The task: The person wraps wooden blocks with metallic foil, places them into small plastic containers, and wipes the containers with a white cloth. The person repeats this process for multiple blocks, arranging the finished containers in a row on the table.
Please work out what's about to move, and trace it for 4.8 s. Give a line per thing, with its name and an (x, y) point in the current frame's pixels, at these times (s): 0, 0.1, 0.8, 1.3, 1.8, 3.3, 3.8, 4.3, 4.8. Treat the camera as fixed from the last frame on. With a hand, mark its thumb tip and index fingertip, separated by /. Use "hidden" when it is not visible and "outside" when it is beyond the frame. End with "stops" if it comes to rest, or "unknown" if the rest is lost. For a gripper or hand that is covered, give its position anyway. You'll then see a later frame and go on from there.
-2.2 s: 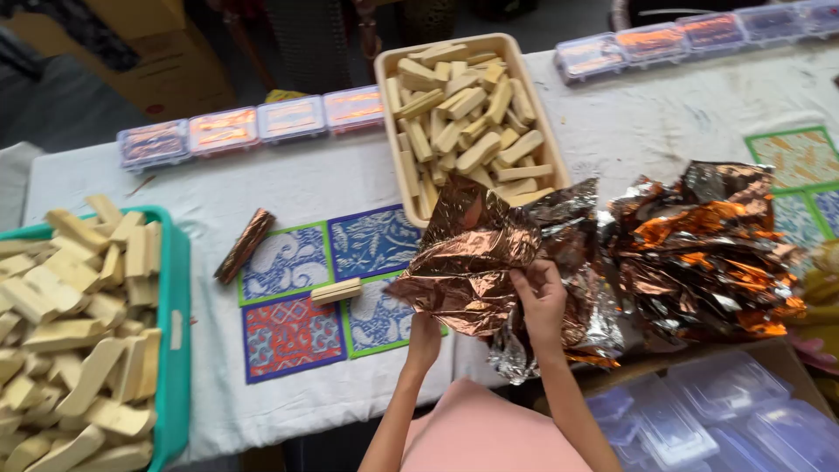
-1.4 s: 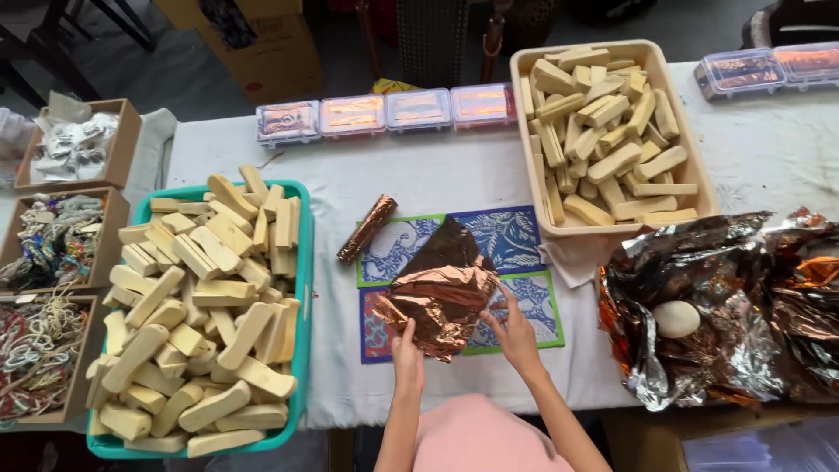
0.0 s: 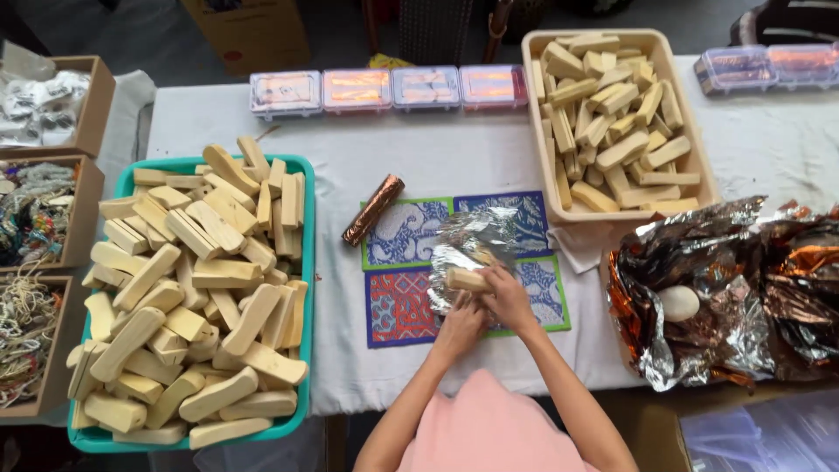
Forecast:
left hand: (487, 321)/(484, 301) (483, 325)/(485, 312) (443, 308)/(431, 284) (438, 294)/(433, 268) (452, 302)/(444, 270) (465, 327)/(462, 313) (455, 303)/(460, 278) (455, 303)/(452, 274) (455, 304)/(453, 273)

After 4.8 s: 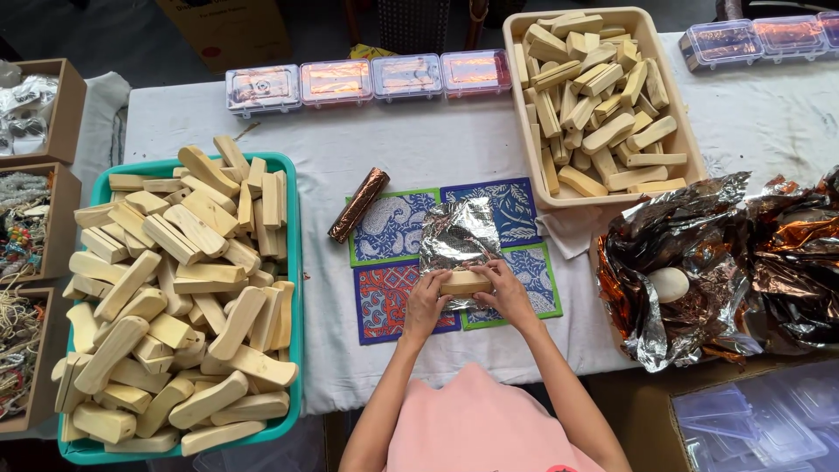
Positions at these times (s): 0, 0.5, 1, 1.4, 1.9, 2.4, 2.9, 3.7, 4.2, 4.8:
left hand: (451, 299)/(448, 269) (458, 300)/(456, 294) (455, 292)/(455, 270) (453, 286)/(453, 269) (450, 279)/(443, 266) (463, 284)/(468, 265) (462, 280)/(465, 259) (463, 280)/(466, 259) (430, 282)/(433, 258) (429, 271)/(409, 253)
right hand: (474, 298)/(472, 267) (474, 297)/(474, 267) (477, 294)/(470, 262) (477, 286)/(474, 267) (475, 283)/(472, 269) (477, 280)/(475, 263) (476, 276)/(474, 254) (485, 268)/(491, 251) (479, 279)/(473, 261) (478, 278)/(473, 261)

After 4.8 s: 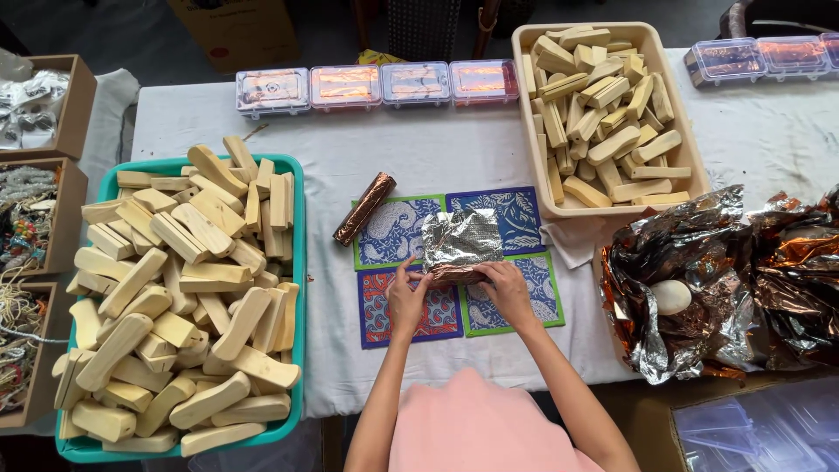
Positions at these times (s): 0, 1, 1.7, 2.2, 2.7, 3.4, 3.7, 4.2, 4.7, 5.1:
copper and silver foil sheet: (460, 246) (464, 243) (455, 253) (454, 252) (455, 252) (454, 254) (452, 259) (453, 262) (447, 269) (451, 262)
left hand: (431, 274)/(411, 255) (460, 285)/(459, 265) (452, 280)/(447, 270) (449, 283)/(443, 270) (456, 293)/(454, 267) (451, 292)/(448, 265) (450, 288)/(439, 262) (449, 283)/(436, 271) (429, 283)/(424, 277) (439, 285)/(434, 274)
right hand: (480, 283)/(475, 265) (481, 283)/(476, 265) (477, 281)/(468, 264) (475, 282)/(467, 265) (476, 277)/(471, 261) (477, 288)/(465, 258) (474, 283)/(474, 259) (469, 280)/(469, 261) (464, 273)/(470, 258) (466, 268)/(470, 256)

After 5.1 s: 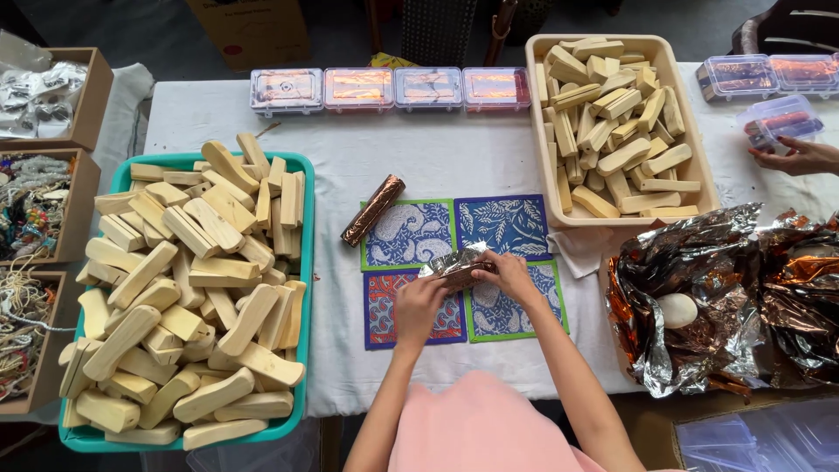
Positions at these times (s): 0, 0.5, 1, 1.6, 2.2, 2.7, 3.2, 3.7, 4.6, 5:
copper and silver foil sheet: (458, 269) (463, 271) (461, 286) (458, 277) (457, 268) (465, 277) (460, 305) (475, 360) (427, 280) (419, 254)
left hand: (445, 291)/(441, 280) (459, 298)/(453, 276) (453, 305)/(449, 278) (448, 287)/(443, 264) (447, 293)/(434, 270) (459, 299)/(462, 298) (442, 307)/(447, 278) (452, 365)/(456, 339) (416, 294)/(409, 288) (402, 265)/(404, 265)
right hand: (472, 275)/(476, 263) (476, 278)/(475, 262) (472, 299)/(473, 273) (467, 282)/(474, 267) (465, 271)/(492, 238) (474, 286)/(467, 281) (474, 300)/(465, 301) (474, 346)/(465, 351) (454, 273)/(446, 252) (442, 244)/(438, 236)

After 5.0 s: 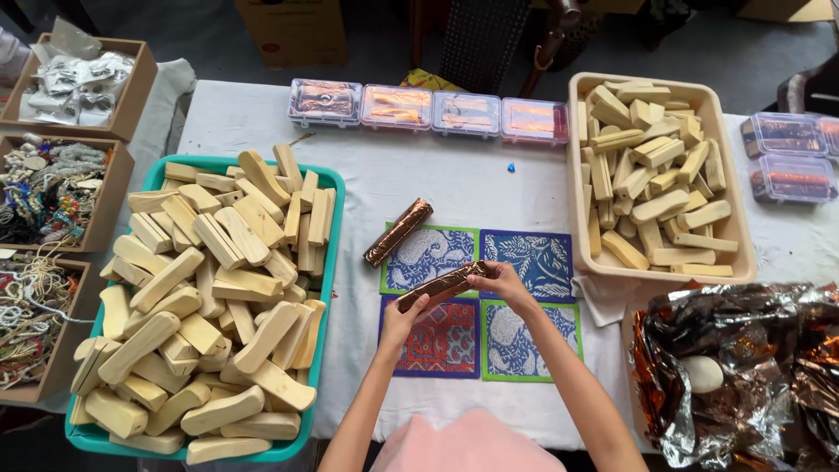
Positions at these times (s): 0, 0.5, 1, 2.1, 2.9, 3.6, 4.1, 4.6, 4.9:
copper and silver foil sheet: (443, 286) (408, 249) (398, 241) (407, 241) stops
clear plastic container: hidden hidden hidden hidden hidden hidden outside (576, 328) (497, 308)
left hand: (425, 296)/(426, 295) (393, 259)/(386, 266) (383, 254)/(378, 259) (486, 363)/(475, 326) (486, 357)/(482, 329) (487, 361)/(483, 336) (485, 359)/(481, 332) (466, 354)/(454, 331) (456, 347)/(441, 321)
right hand: (468, 279)/(464, 269) (425, 234)/(429, 234) (416, 220)/(416, 208) (487, 340)/(502, 312) outside outside outside (635, 347)/(657, 335) (518, 335)/(532, 316)

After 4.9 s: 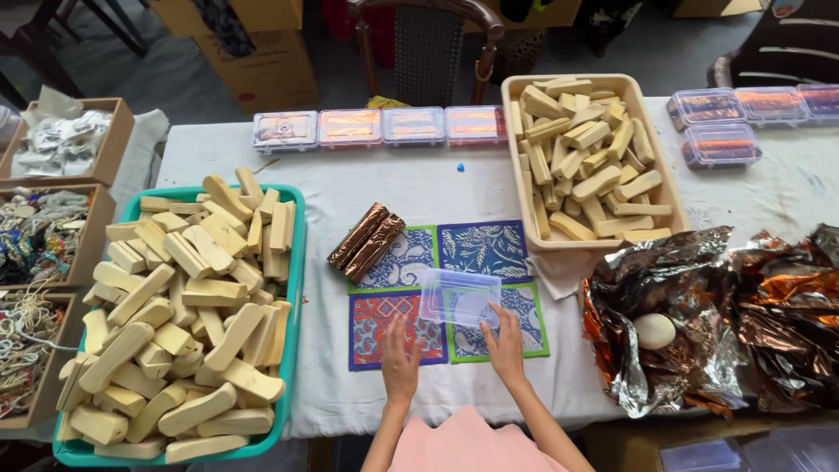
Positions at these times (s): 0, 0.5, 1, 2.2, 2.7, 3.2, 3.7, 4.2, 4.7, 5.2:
clear plastic container: (459, 298) (457, 294) (452, 298) (450, 317) (453, 312) (445, 306) (443, 289) (447, 285) stops
white cloth: (561, 273) (561, 273) (561, 273) (561, 273) (561, 273) (555, 261) (458, 284) (435, 292) (455, 280) (430, 291)
left hand: (421, 339)/(404, 316) (435, 323)/(435, 305) (433, 318)/(431, 298) (400, 272)/(394, 267) (441, 342)/(415, 284) (441, 335)/(420, 288) (435, 315)/(417, 292) stops
right hand: (481, 321)/(492, 301) (472, 326)/(486, 289) (470, 311)/(490, 280) (478, 347)/(492, 328) (493, 308)/(488, 297) (525, 279)/(533, 264) (464, 305)/(465, 294) (442, 285)/(437, 278) (441, 290)/(438, 276) (433, 299)/(429, 288)

